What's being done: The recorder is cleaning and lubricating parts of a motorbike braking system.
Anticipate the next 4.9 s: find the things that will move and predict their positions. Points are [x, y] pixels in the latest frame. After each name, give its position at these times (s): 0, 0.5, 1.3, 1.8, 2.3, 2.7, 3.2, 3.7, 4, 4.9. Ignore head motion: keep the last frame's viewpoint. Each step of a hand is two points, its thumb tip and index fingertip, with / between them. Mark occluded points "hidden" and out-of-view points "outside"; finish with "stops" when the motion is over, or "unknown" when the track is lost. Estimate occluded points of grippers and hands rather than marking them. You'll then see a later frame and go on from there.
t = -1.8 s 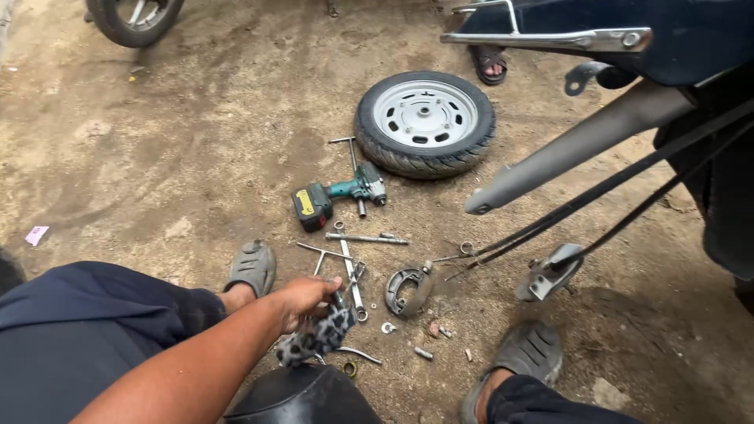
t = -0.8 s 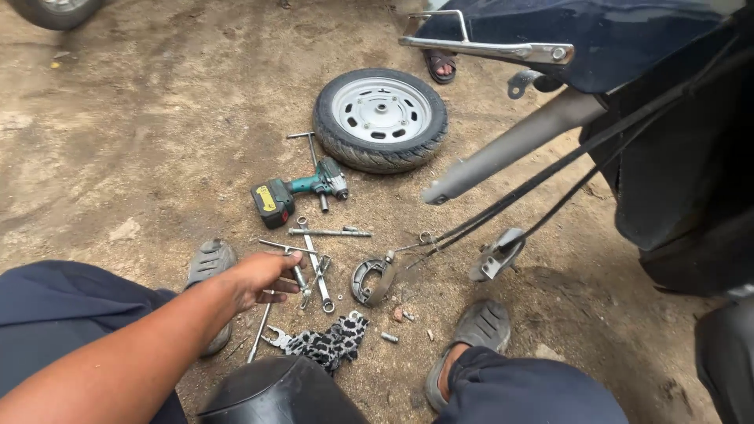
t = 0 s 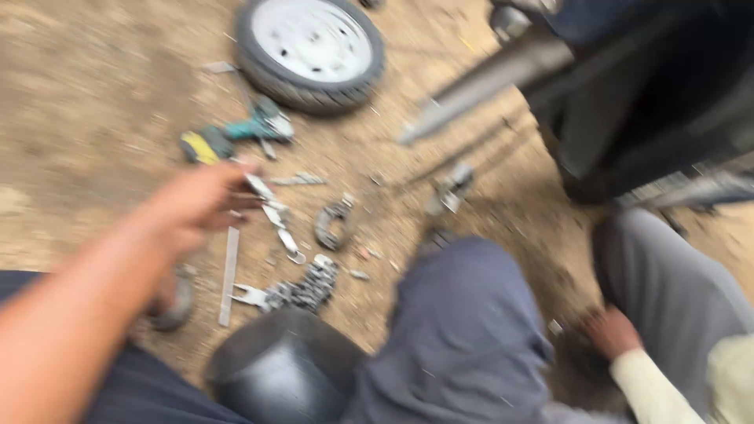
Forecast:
metal brake cam shaft: [253, 183] [200, 113] [68, 152] [51, 134] [71, 155] [67, 157] [70, 163] [67, 159] [61, 161] [55, 163]
red pump oil can: hidden [549, 222] [240, 223] [234, 227] [240, 221] [244, 221] [242, 218] [244, 217] [240, 214] [237, 221]
left hand: [249, 166]/[261, 176] [213, 122]/[190, 106] [54, 148]/[55, 141] [59, 148]/[63, 142] [57, 147]/[56, 143] [53, 149]/[52, 147] [59, 149]/[51, 149] [68, 135]/[57, 141] [70, 133]/[53, 144] [64, 129]/[37, 154]
right hand: [593, 328]/[592, 327] [523, 233]/[524, 230] [235, 190]/[259, 221] [225, 190]/[237, 219] [229, 190]/[236, 210] [236, 193]/[244, 213] [228, 193]/[244, 212] [234, 193]/[246, 209] [227, 187]/[245, 209] [229, 196]/[240, 215]

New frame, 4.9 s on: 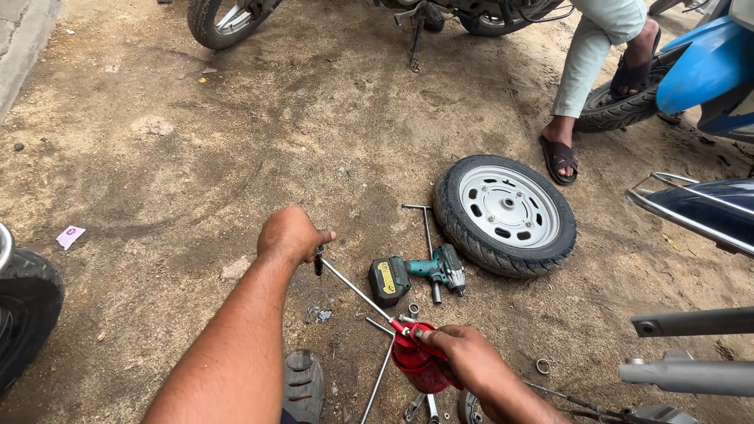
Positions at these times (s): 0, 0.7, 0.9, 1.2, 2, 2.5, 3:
metal brake cam shaft: [318, 260] [321, 257] [321, 258] [321, 257] [326, 260] [328, 251] [339, 262]
red pump oil can: [423, 359] [429, 358] [430, 360] [431, 364] [432, 365] [431, 357] [453, 367]
left hand: [334, 237]/[312, 251] [330, 239]/[313, 246] [329, 239]/[315, 244] [328, 238]/[316, 243] [331, 245]/[320, 247] [329, 253]/[323, 251] [331, 252]/[329, 248]
right hand: [427, 335]/[424, 352] [429, 329]/[430, 354] [430, 330]/[433, 354] [428, 339]/[431, 359] [432, 341]/[432, 360] [431, 334]/[430, 349] [460, 344]/[455, 360]

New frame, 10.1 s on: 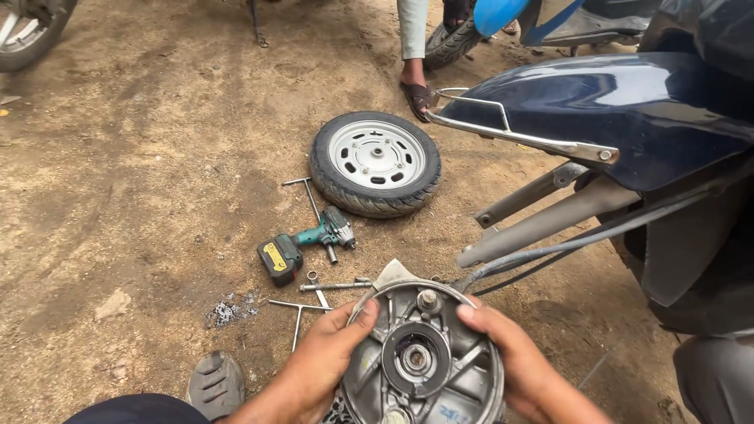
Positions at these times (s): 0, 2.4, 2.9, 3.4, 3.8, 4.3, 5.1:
metal brake cam shaft: [397, 417] [447, 374] [456, 376] [444, 373] [437, 362] [397, 366] [421, 355]
round metal brake backing plate: [419, 357] [448, 305] [445, 306] [444, 306] [448, 307] [421, 304] [442, 304]
left hand: [372, 297]/[389, 306] [444, 282]/[425, 277] [440, 274]/[419, 274] [440, 276]/[419, 274] [441, 281]/[423, 276] [414, 279]/[395, 279] [439, 264]/[418, 263]
right hand: [472, 305]/[438, 306] [460, 402]/[474, 395] [466, 395]/[486, 404] [447, 392]/[470, 394] [436, 377]/[456, 388] outside outside

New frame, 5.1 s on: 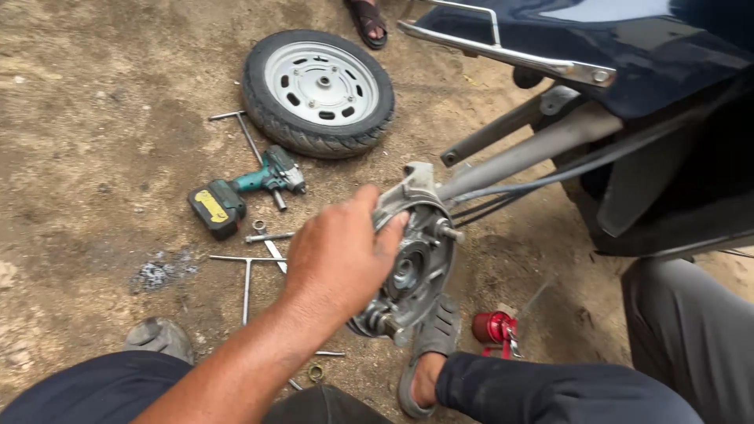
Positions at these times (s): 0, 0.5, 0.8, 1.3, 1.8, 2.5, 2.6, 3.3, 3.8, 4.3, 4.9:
metal brake cam shaft: [388, 324] [387, 322] [403, 322] [441, 312] [417, 310] [401, 323] [394, 328] [400, 311] [407, 305] [401, 296] [382, 287]
red pump oil can: [494, 329] [494, 329] [494, 329] [494, 329] [494, 329] [494, 329] [494, 329] [572, 332] [533, 376] [501, 361] [491, 381]
round metal brake backing plate: [408, 265] [407, 261] [399, 255] [390, 262] [395, 268] [396, 267] [392, 265] [392, 278] [395, 279] [393, 266] [387, 263]
left hand: [403, 220]/[378, 220] [396, 221]/[373, 221] [391, 220]/[368, 221] [379, 214]/[361, 215] [379, 217]/[360, 223] [385, 230]/[365, 228] [382, 229]/[362, 231] [378, 253]/[355, 245] [383, 253]/[360, 249] [384, 251]/[365, 244] [381, 240]/[360, 230]
right hand: [571, 394]/[560, 369] [397, 351]/[412, 322] [425, 336]/[431, 318] [479, 301]/[468, 292] [453, 292]/[445, 283] [515, 360]/[515, 365] [499, 363]/[498, 369] [607, 322]/[596, 322] [530, 330]/[533, 336] [516, 326]/[510, 326] [495, 339]/[493, 354]

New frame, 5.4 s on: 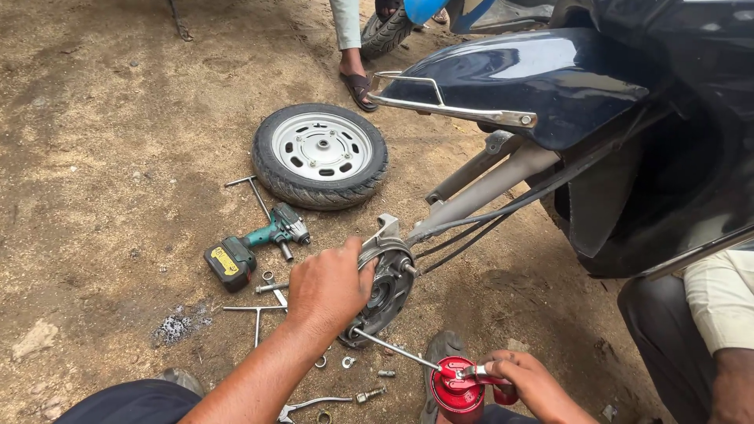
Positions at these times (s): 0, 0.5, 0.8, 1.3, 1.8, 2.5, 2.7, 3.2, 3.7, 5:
red pump oil can: [458, 389] [456, 386] [454, 383] [454, 387] [455, 390] [451, 398] [462, 392] [508, 322] [490, 318] [490, 318]
round metal brake backing plate: [381, 289] [380, 286] [384, 285] [384, 275] [383, 277] [383, 275] [385, 277] [386, 256] [388, 252] [400, 267]
left hand: [373, 263]/[357, 255] [373, 263]/[356, 253] [376, 264]/[358, 258] [373, 266]/[357, 258] [374, 268]/[357, 261] [373, 266]/[357, 256] [376, 266]/[359, 254] [368, 265]/[356, 254] [368, 273]/[355, 256] [388, 257]/[368, 248]
right hand: [491, 364]/[479, 374] [490, 364]/[478, 370] [487, 367]/[475, 371] [483, 368]/[476, 382] [477, 370]/[474, 385] [477, 378]/[470, 388] [490, 372]/[479, 377] [525, 333]/[518, 339] [399, 403]/[395, 395] outside

